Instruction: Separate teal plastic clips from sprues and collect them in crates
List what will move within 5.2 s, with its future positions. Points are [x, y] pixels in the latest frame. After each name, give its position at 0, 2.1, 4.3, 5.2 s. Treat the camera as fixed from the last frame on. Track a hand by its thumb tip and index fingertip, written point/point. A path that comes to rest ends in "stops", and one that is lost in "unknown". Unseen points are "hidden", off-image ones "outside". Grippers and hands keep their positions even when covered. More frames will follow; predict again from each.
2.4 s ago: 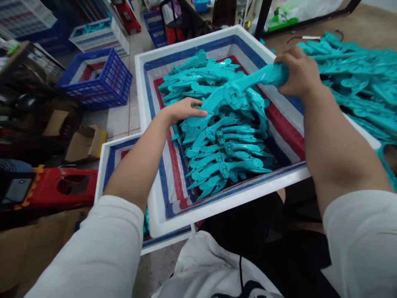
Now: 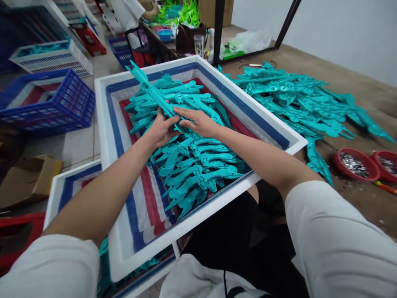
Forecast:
long teal plastic part: hidden hidden [177, 103] [52, 115]
long teal plastic part: hidden hidden [179, 102] [243, 54]
right hand: [173, 126]/[167, 111] [209, 110]/[209, 105] [183, 133]/[181, 108] [211, 96]/[205, 101]

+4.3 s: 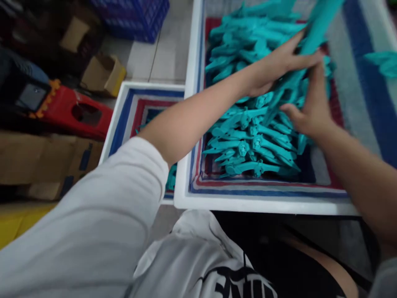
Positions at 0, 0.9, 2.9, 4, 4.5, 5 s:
long teal plastic part: [305, 51] outside hidden hidden hidden hidden
long teal plastic part: [310, 50] outside hidden hidden hidden hidden
long teal plastic part: hidden hidden hidden [249, 88] outside hidden
left hand: [303, 51]/[326, 33] [313, 19]/outside [335, 81]/[324, 55] [242, 116]/[237, 102] [359, 69]/[333, 85] [65, 126]/[73, 115]
right hand: [283, 102]/[297, 62] [353, 62]/[322, 68] [264, 94]/[280, 46] outside outside [121, 131]/[130, 123]

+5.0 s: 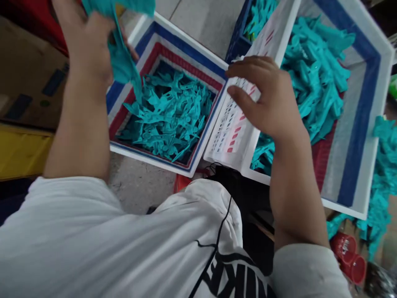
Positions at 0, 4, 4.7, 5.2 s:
long teal plastic part: hidden hidden [292, 123] outside
long teal plastic part: hidden hidden [295, 125] outside
left hand: [103, 35]/[104, 23] [377, 85]/outside [283, 129]/[280, 125] [358, 124]/[345, 103]
right hand: [227, 89]/[218, 82] outside [280, 132]/[288, 130] unknown

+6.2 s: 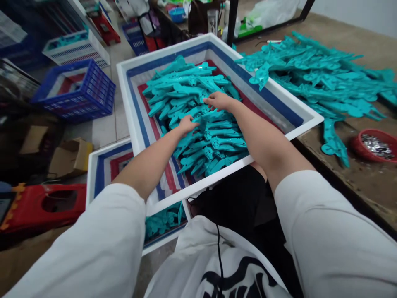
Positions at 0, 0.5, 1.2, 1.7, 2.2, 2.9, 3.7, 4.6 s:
long teal plastic part: [202, 114] [140, 58] [110, 65] hidden hidden hidden hidden hidden
long teal plastic part: [204, 113] [145, 58] [237, 40] hidden hidden hidden hidden hidden
long teal plastic part: hidden hidden hidden [203, 115] [200, 93] [194, 36] [36, 28] hidden
long teal plastic part: hidden hidden hidden hidden hidden hidden [200, 126] [219, 127]
left hand: [200, 128]/[196, 124] [141, 72]/[148, 74] [152, 69]/[148, 58] unknown
right hand: [198, 104]/[203, 108] [174, 122]/[164, 88] [235, 28]/[209, 44] [206, 72]/[207, 89] [211, 72]/[213, 86] [176, 114]/[176, 71] [250, 45]/[241, 55] [201, 73]/[206, 84]

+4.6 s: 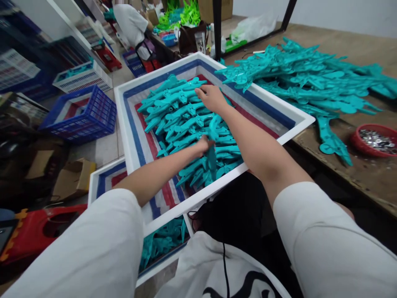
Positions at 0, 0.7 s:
long teal plastic part: [213, 137] [156, 57]
left hand: [219, 140]/[212, 137] [190, 99]/[181, 95]
right hand: [189, 88]/[197, 97] [178, 112]/[182, 100]

